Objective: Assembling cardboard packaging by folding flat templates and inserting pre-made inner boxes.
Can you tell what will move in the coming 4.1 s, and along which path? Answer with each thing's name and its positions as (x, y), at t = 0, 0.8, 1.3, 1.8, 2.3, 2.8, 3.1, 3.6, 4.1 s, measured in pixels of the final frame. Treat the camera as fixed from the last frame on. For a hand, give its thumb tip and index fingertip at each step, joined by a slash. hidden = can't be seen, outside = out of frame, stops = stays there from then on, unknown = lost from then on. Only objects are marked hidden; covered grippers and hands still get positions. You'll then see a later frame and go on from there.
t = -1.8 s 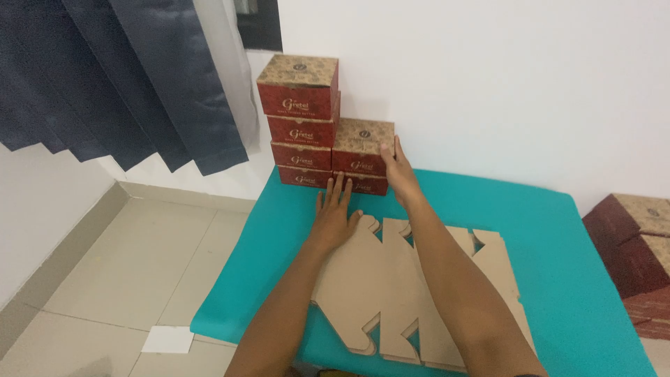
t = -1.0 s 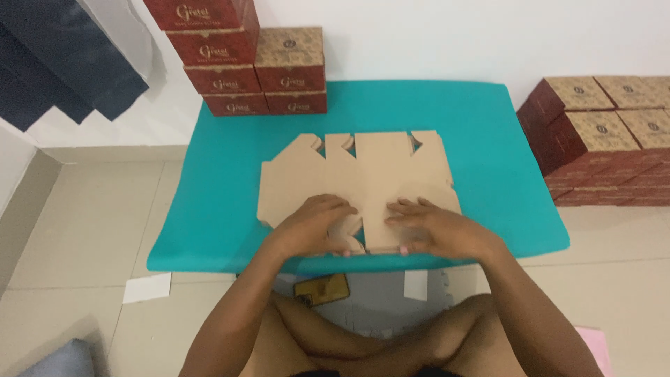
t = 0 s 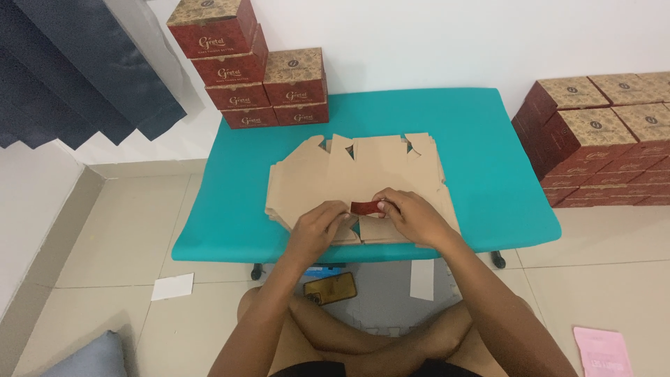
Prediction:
red and tan folding cardboard box: (364, 186) (373, 186) (376, 185) (372, 184) (376, 182) (397, 177) (386, 185) (385, 184) (377, 178)
left hand: (342, 214)/(349, 210) (360, 194)/(359, 194) (375, 203)/(376, 195) (356, 198)/(357, 195) (364, 205)/(366, 203) (363, 177)/(361, 164) (340, 217)/(364, 203) (342, 211)/(346, 208) (354, 196)/(353, 195)
right hand: (384, 203)/(376, 202) (389, 196)/(382, 199) (393, 191)/(382, 192) (432, 262)/(424, 192) (396, 202)/(389, 197) (386, 202)/(388, 208) (355, 161)/(362, 148) (395, 231)/(387, 222) (381, 194)/(376, 197)

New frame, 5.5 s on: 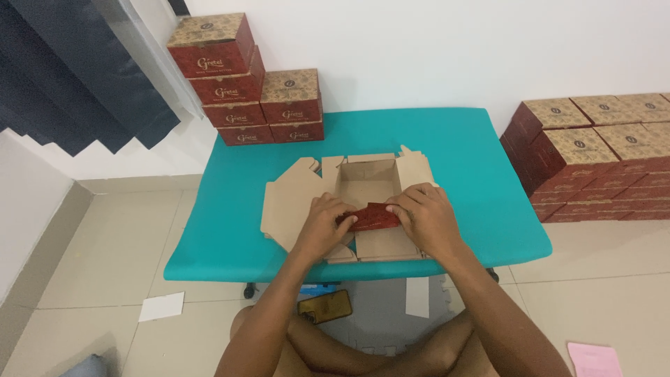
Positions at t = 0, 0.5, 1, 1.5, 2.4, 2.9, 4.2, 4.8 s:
red and tan folding cardboard box: (371, 194) (370, 192) (354, 206) (364, 191) (365, 204) (366, 194) stops
left hand: (353, 218)/(356, 214) (354, 217)/(359, 213) (322, 164)/(301, 150) (308, 164)/(298, 144) (343, 224)/(331, 186) (334, 188)/(330, 171) (350, 216)/(347, 200) (346, 212)/(333, 194)
right hand: (393, 207)/(392, 206) (385, 218)/(379, 215) (396, 206)/(386, 197) (404, 152)/(405, 135) (404, 200)/(397, 178) (396, 179)/(400, 159) (395, 212)/(393, 202) (399, 196)/(402, 183)

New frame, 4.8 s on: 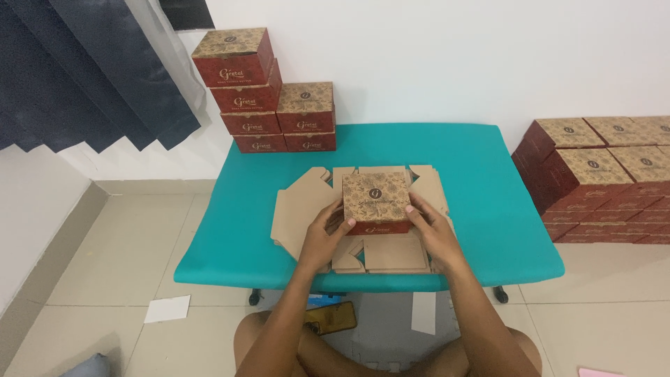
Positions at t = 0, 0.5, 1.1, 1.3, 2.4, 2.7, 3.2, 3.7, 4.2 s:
red and tan folding cardboard box: (377, 203) (314, 99) (299, 79) (302, 85) stops
red and tan folding cardboard box: (377, 249) (377, 249) (377, 249) (377, 249) (369, 215) (376, 214) (383, 216) stops
left hand: (355, 220)/(342, 202) (293, 114)/(274, 100) (254, 106)/(218, 101) (255, 113)/(218, 109) (329, 246)/(333, 239) (361, 227)/(359, 225) (367, 230)/(370, 227) (364, 232)/(365, 231) (379, 236)/(379, 235)
right hand: (407, 208)/(410, 195) (329, 104)/(350, 89) (306, 84)/(326, 65) (318, 97)/(335, 74) (405, 234)/(398, 228) (394, 232)/(385, 227) (393, 227)/(383, 224) (435, 257)/(427, 250) (402, 235)/(393, 224)

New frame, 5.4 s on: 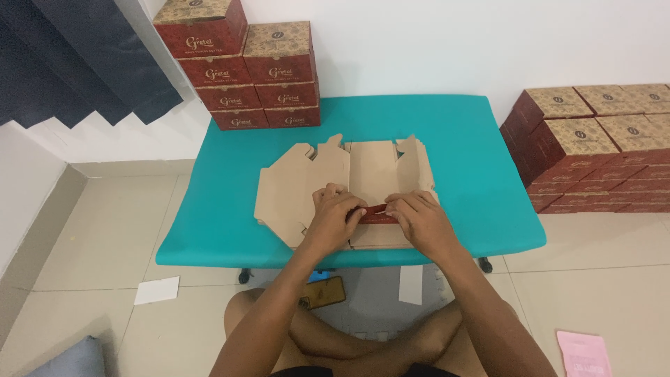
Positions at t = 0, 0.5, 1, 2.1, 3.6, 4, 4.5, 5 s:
red and tan folding cardboard box: (372, 188) (378, 176) (394, 124) (367, 178) (358, 176) stops
red and tan folding cardboard box: hidden hidden (338, 195) (284, 186) stops
left hand: (362, 211)/(366, 209) (355, 206)/(355, 184) (375, 251)/(360, 217) (361, 231)/(370, 213) (342, 210)/(337, 206) (340, 203)/(344, 195) (336, 195)/(336, 197) (353, 200)/(351, 202)
right hand: (392, 211)/(390, 209) (381, 210)/(376, 199) (395, 168)/(388, 169) (404, 221)/(393, 209) (372, 198)/(357, 202) (411, 204)/(385, 176) (405, 186)/(400, 184) (379, 194)/(371, 194)

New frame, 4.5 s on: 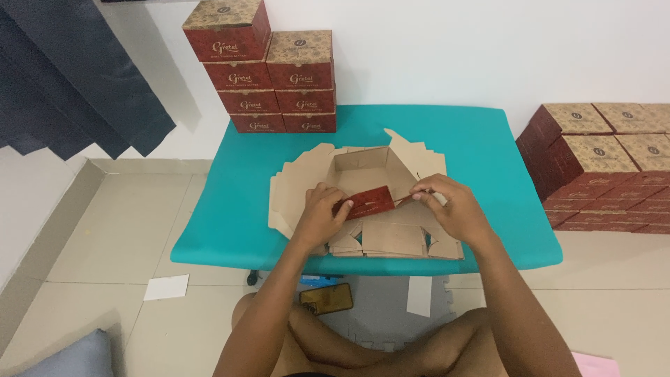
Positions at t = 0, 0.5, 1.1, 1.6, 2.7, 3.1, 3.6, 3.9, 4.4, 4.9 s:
red and tan folding cardboard box: (372, 183) (369, 183) (389, 200) (388, 194) (387, 199) (387, 197) (372, 156) (314, 56) (297, 32) (299, 43)
left hand: (349, 202)/(349, 204) (366, 208)/(364, 210) (350, 179)/(347, 171) (352, 183)/(325, 160) (365, 216)/(345, 182) (367, 218)/(371, 203) (337, 176)/(328, 148) (275, 57)/(265, 43) (263, 45)/(230, 21) (210, 59)/(205, 59)
right hand: (419, 197)/(414, 194) (392, 204)/(384, 202) (434, 182)/(459, 158) (446, 156)/(453, 141) (423, 218)/(428, 178) (419, 213)/(412, 201) (399, 182)/(408, 150) (339, 64)/(348, 33) (314, 37)/(322, 10) (317, 36)/(335, 31)

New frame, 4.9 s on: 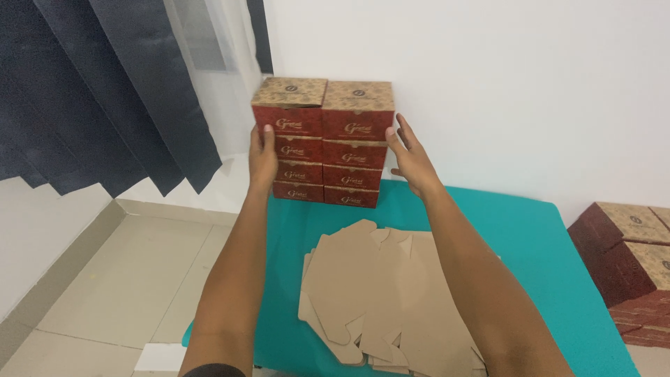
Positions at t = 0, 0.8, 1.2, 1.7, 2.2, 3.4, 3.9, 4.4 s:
red and tan folding cardboard box: (387, 293) (387, 293) (387, 293) (410, 293) (414, 289) (429, 288) (446, 299) (428, 280)
left hand: (270, 126)/(262, 122) (288, 171)/(261, 159) (361, 347)/(365, 321) (369, 332)/(371, 328) (408, 314)/(405, 311) (424, 328)/(431, 325) (412, 293)/(416, 271) (356, 300)/(389, 290)
right hand: (386, 123)/(397, 116) (424, 204)/(431, 178) (451, 376)/(440, 345) (481, 329)/(466, 315) (450, 327)/(435, 318) (455, 333)/(450, 329) (426, 312)/(425, 316) (416, 353)/(407, 316)

